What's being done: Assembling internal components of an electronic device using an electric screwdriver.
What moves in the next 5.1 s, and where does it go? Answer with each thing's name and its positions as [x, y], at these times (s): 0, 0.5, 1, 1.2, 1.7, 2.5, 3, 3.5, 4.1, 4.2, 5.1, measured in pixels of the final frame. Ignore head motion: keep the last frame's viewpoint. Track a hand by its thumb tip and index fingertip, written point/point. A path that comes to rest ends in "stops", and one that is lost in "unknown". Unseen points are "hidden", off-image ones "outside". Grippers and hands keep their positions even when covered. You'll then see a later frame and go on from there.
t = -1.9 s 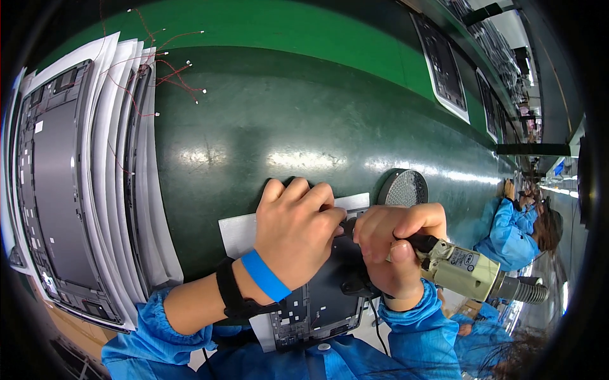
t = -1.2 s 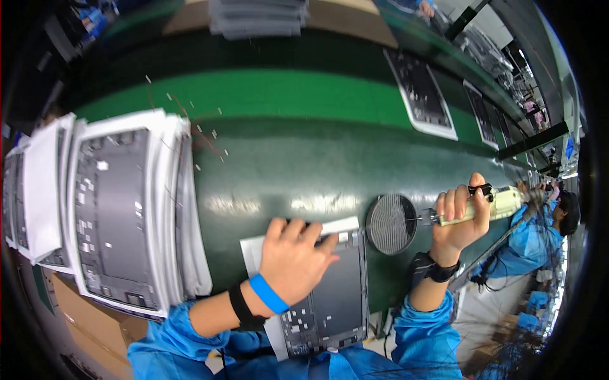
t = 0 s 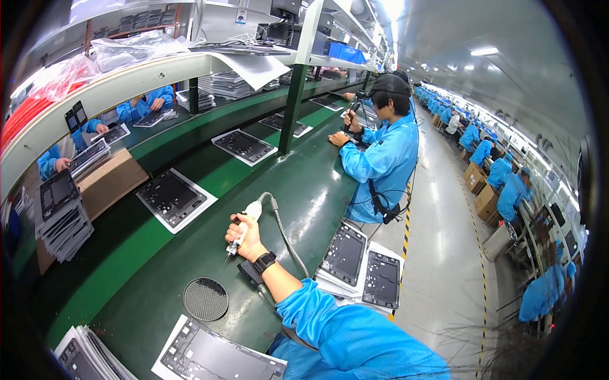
dark tablet chassis on white sheet: [221, 359] [116, 349] hidden hidden hidden hidden hidden hidden hidden hidden hidden
dark tablet chassis on white sheet: [174, 199] [174, 199] [174, 199] [174, 199] [174, 199] [174, 199] [166, 204] [152, 232] [171, 344] [191, 356] [187, 352]
right hand: [239, 214]/[234, 218] [252, 209]/[248, 213] [246, 207]/[242, 210] [247, 208]/[243, 211] [249, 209]/[245, 212] [242, 211]/[237, 214] [236, 211]/[231, 215] [239, 210]/[234, 213] stops

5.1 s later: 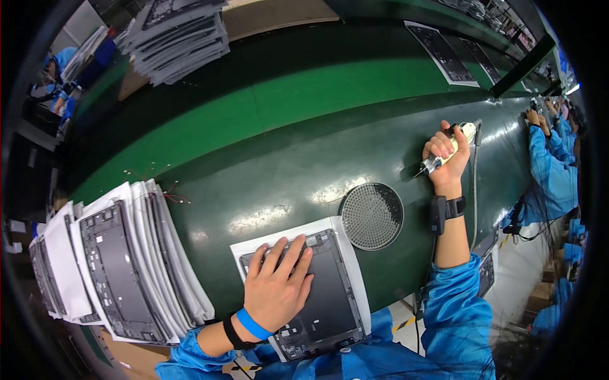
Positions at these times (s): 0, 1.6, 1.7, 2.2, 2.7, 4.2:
cream electric screwdriver: [450, 147] [416, 244] [417, 242] [427, 270] [364, 269] [438, 237]
dark tablet chassis on white sheet: [306, 293] [280, 275] [283, 276] [285, 279] [278, 286] [292, 281]
right hand: [457, 127]/[450, 126] [389, 233]/[403, 215] [390, 232]/[403, 215] [419, 269]/[437, 239] [333, 260]/[346, 236] [394, 225]/[411, 205]

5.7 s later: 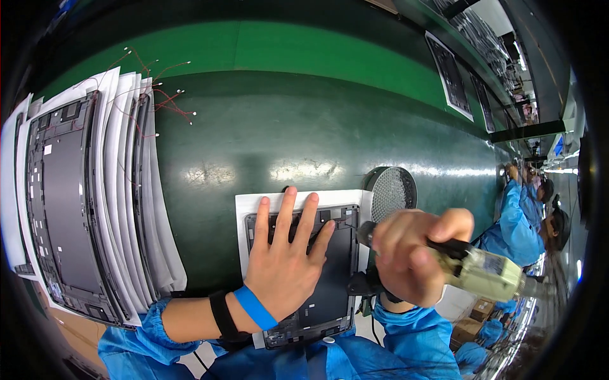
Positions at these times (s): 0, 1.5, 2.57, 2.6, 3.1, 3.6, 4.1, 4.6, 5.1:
cream electric screwdriver: [464, 266] [478, 165] [447, 164] [449, 163] [444, 161] [447, 164] stops
dark tablet chassis on white sheet: [303, 273] [303, 273] [295, 273] [294, 279] [31, 226] [62, 200] [52, 216] stops
left hand: [318, 260]/[326, 230] [311, 262]/[326, 231] [261, 336]/[264, 317] [250, 338]/[258, 327] unknown
right hand: [421, 253]/[441, 229] [481, 158]/[476, 137] [454, 151]/[452, 147] [457, 151]/[455, 147] [451, 148]/[450, 142] [453, 153]/[452, 146] [456, 153]/[455, 148] stops

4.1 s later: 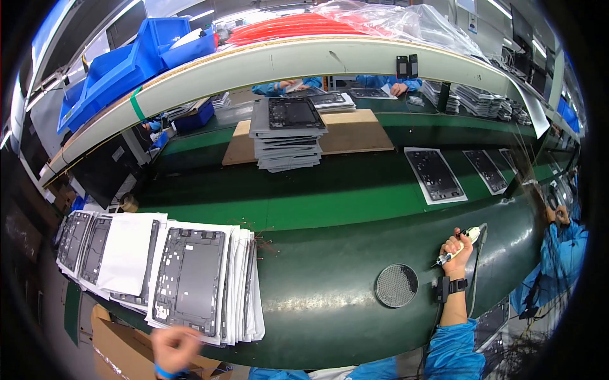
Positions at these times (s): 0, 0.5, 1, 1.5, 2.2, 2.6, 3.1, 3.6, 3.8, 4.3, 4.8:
left hand: [194, 337]/[198, 336] [351, 349]/[356, 346] [346, 353]/[347, 352] [344, 352]/[340, 353] [343, 356]/[351, 351] [344, 354]/[352, 351] [348, 353]/[354, 349] stops

